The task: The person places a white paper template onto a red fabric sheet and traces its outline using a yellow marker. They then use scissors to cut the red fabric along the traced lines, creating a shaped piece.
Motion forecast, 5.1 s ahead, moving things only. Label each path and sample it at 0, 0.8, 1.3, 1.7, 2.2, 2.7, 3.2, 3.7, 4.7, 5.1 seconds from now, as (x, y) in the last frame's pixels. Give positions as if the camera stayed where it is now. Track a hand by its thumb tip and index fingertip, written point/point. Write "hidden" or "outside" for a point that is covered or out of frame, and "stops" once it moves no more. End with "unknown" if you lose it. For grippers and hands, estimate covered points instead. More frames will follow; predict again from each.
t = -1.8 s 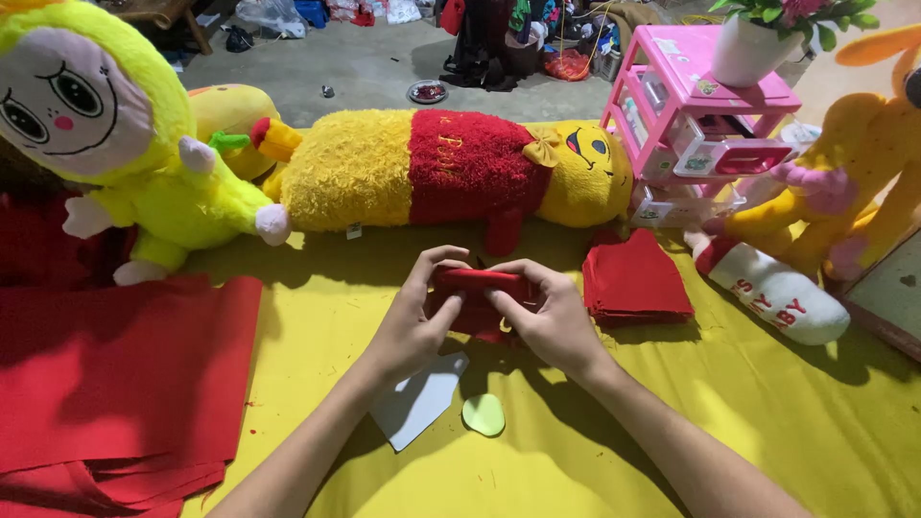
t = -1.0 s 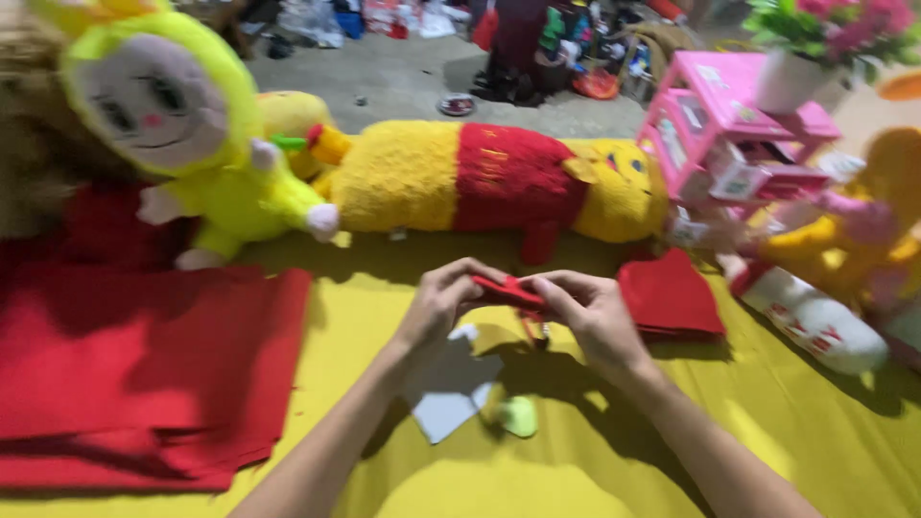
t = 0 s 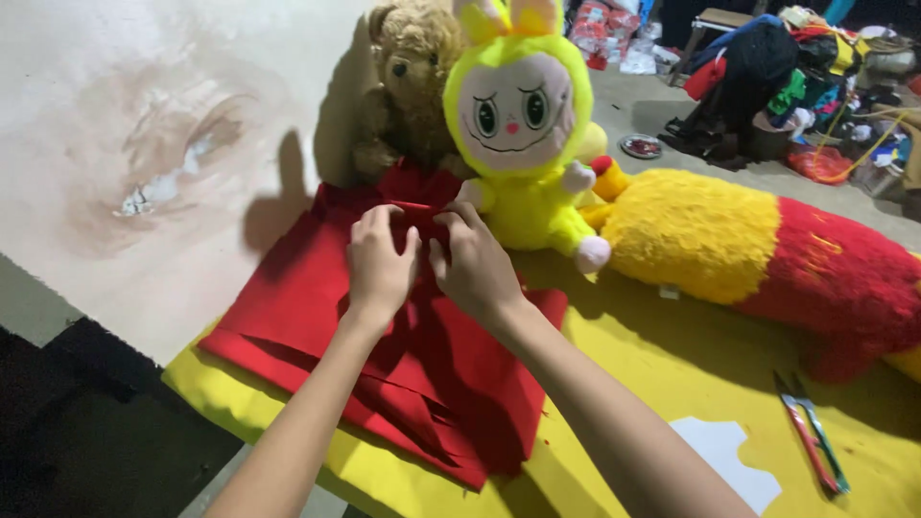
small folded red fabric bundle: (419, 217) (422, 204) (438, 204) (438, 204) hidden hidden hidden hidden hidden hidden
red fabric sheet: (410, 331) (410, 331) (415, 313) (407, 302) (522, 323) (747, 471) outside outside (765, 411) (747, 423)
white paper template: (722, 463) (722, 463) (722, 463) (722, 463) (722, 463) (722, 463) (722, 463) (722, 463) (722, 463) outside
yellow tailor's chalk: outside outside outside outside outside hidden hidden hidden outside (854, 486)
thread snips: (810, 436) (810, 436) (810, 436) (810, 436) (810, 436) (810, 436) (843, 411) outside outside outside
left hand: (410, 231)/(401, 215) (431, 237)/(427, 206) (481, 300)/(471, 262) (482, 321)/(483, 302) (623, 300)/(632, 244) (696, 375)/(658, 319) (741, 411)/(711, 377) (793, 457)/(776, 445) (810, 501)/(810, 467) outside
right hand: (433, 238)/(436, 218) (433, 230)/(434, 211) (498, 281)/(525, 268) (517, 268)/(531, 264) (650, 275)/(633, 270) outside/(920, 449) (844, 438)/(871, 428) (914, 415)/outside outside (882, 498)/(861, 486)

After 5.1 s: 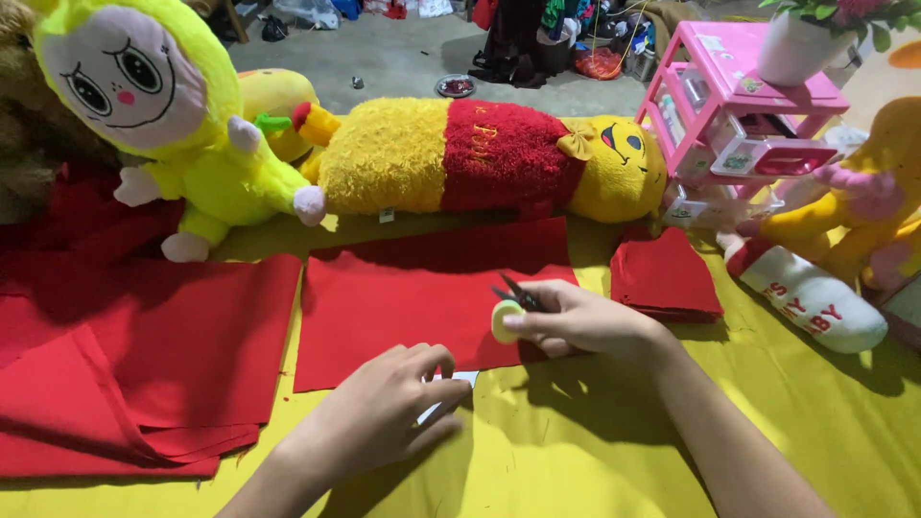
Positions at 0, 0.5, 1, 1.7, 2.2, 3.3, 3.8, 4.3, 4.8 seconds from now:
white paper template: (449, 388) (455, 389) (463, 398) (438, 332) (422, 290) stops
yellow tailor's chalk: (507, 321) (506, 309) (508, 306) (514, 297) (516, 283) stops
thread snips: (527, 298) (529, 295) (540, 294) (541, 284) (582, 260) (764, 252) (766, 253) (770, 254) (738, 240)
stack of cut red fabric pieces: (663, 275) (663, 275) (663, 275) (663, 275) (663, 275) (657, 269) (659, 263) (679, 265) (676, 268)
left hand: (463, 419)/(460, 397) (469, 430)/(471, 383) (500, 485)/(493, 409) (512, 364)/(529, 337) (486, 289)/(481, 267) (650, 325)/(630, 266) (643, 326)/(627, 266) (666, 327)/(655, 265) (643, 315)/(658, 240)
right hand: (502, 322)/(502, 319) (500, 312)/(508, 314) (501, 306)/(523, 315) (510, 295)/(529, 308) (539, 256)/(567, 273) (677, 280)/(715, 289) (669, 266)/(710, 280) (695, 271)/(731, 284) (705, 239)/(730, 256)

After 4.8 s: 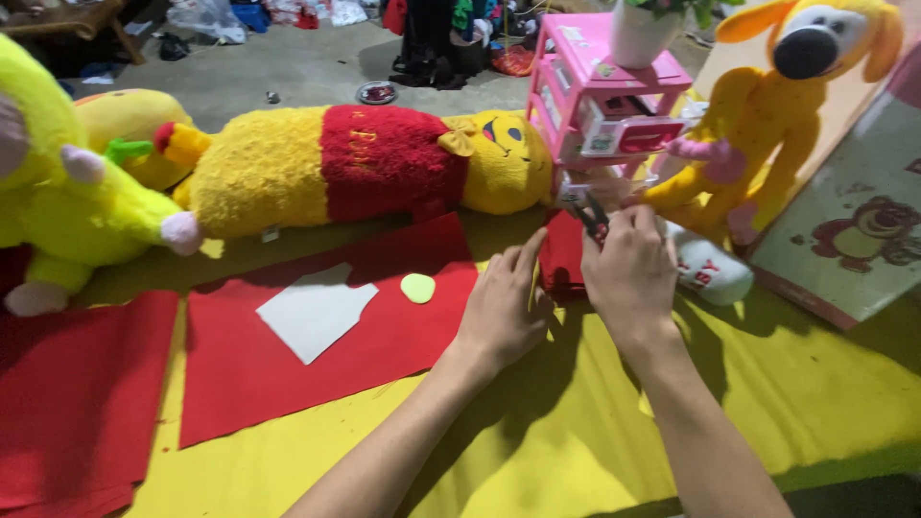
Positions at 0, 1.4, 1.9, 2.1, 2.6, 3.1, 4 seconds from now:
red fabric sheet: (331, 324) (353, 338) stops
white paper template: (317, 312) (394, 340) (451, 349) (455, 346) (460, 335) (461, 306) (433, 314)
yellow tailor's chalk: (417, 288) (469, 302) hidden hidden hidden (491, 266) (494, 262)
thread snips: (594, 220) (459, 280) (477, 294) (487, 284) (496, 272) (509, 259) (486, 280)
stack of cut red fabric pieces: (568, 252) (590, 253) stops
left hand: (540, 302)/(542, 228) (406, 351)/(426, 291) (470, 375)/(457, 321) (468, 386)/(469, 313) (459, 395)/(479, 341) (449, 341)/(463, 322) (439, 346)/(422, 271)
right hand: (584, 222)/(610, 234) (449, 309)/(463, 288) (489, 308)/(469, 281) (490, 294)/(483, 274) (493, 286)/(496, 267) (491, 260)/(516, 278) (467, 300)/(481, 302)

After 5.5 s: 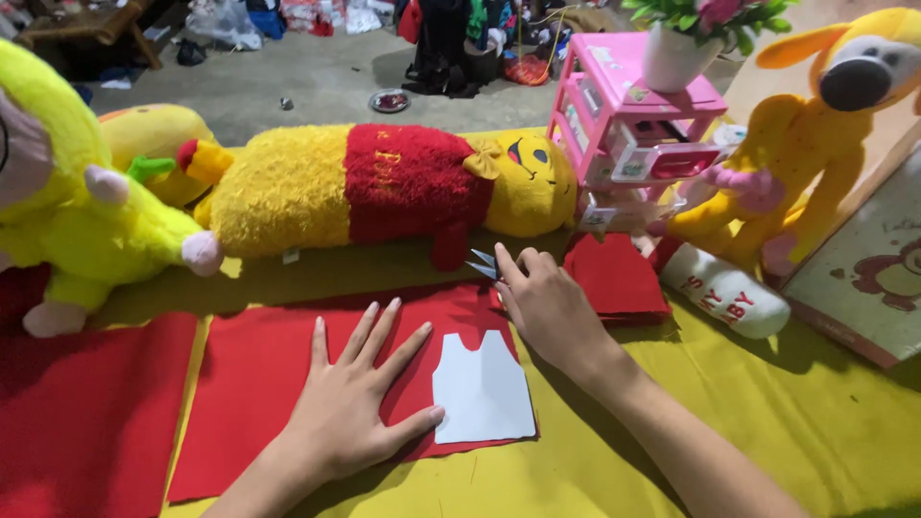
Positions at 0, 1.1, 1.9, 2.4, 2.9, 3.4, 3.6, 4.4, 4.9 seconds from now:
yellow tailor's chalk: hidden (507, 294) (509, 291) (506, 328) (516, 352) (519, 357) (519, 359) (511, 351) (512, 307)
left hand: (441, 411)/(430, 324) (494, 439)/(506, 384) stops
right hand: (499, 287)/(498, 244) (513, 299)/(512, 287) (509, 304)/(521, 300) (505, 325)/(505, 327) (510, 344)/(510, 344) (509, 349)/(503, 346) (510, 351)/(504, 352) (496, 340)/(495, 337) (510, 288)/(502, 291)

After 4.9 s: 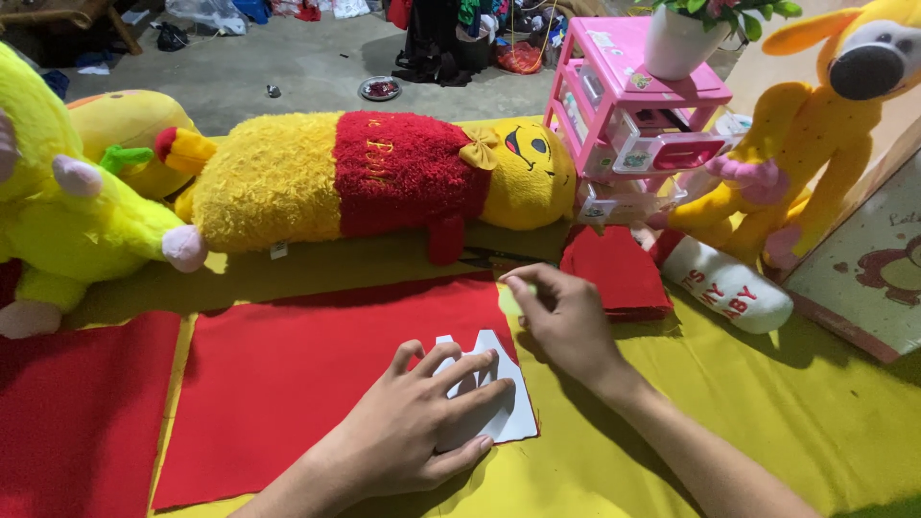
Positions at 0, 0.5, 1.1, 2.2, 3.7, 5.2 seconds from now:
yellow tailor's chalk: (511, 302) (502, 312) (496, 316) (490, 308) (476, 326) (470, 337)
right hand: (509, 282)/(501, 285) (504, 317)/(498, 313) (496, 320)/(491, 314) (497, 313)/(484, 311) (473, 334)/(452, 317) (469, 336)/(452, 333)

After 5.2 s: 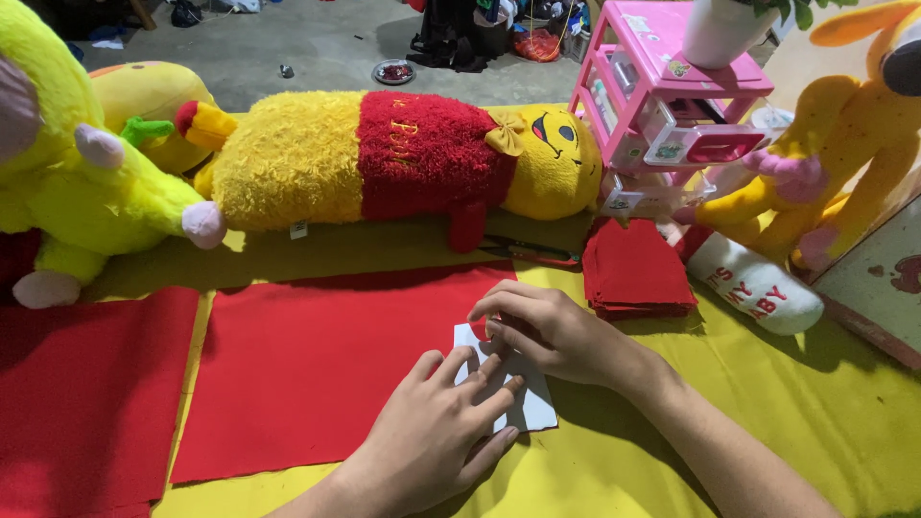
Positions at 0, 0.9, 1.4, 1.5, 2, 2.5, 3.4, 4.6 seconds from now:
yellow tailor's chalk: (492, 328) (491, 328) (484, 328) (481, 328) (475, 306) (465, 308) (453, 304) (453, 317)
left hand: (518, 433)/(517, 384) (517, 433)/(514, 386) (507, 438)/(514, 383) (510, 436)/(514, 384) (506, 439)/(506, 394) (514, 435)/(514, 383) (507, 438)/(509, 383) (546, 475)/(502, 394)
right hand: (491, 327)/(474, 323) (487, 331)/(470, 323) (481, 328)/(474, 313) (478, 327)/(474, 317) (469, 300)/(476, 305) (462, 304)/(457, 295) (455, 295)/(450, 293) (451, 320)/(444, 317)

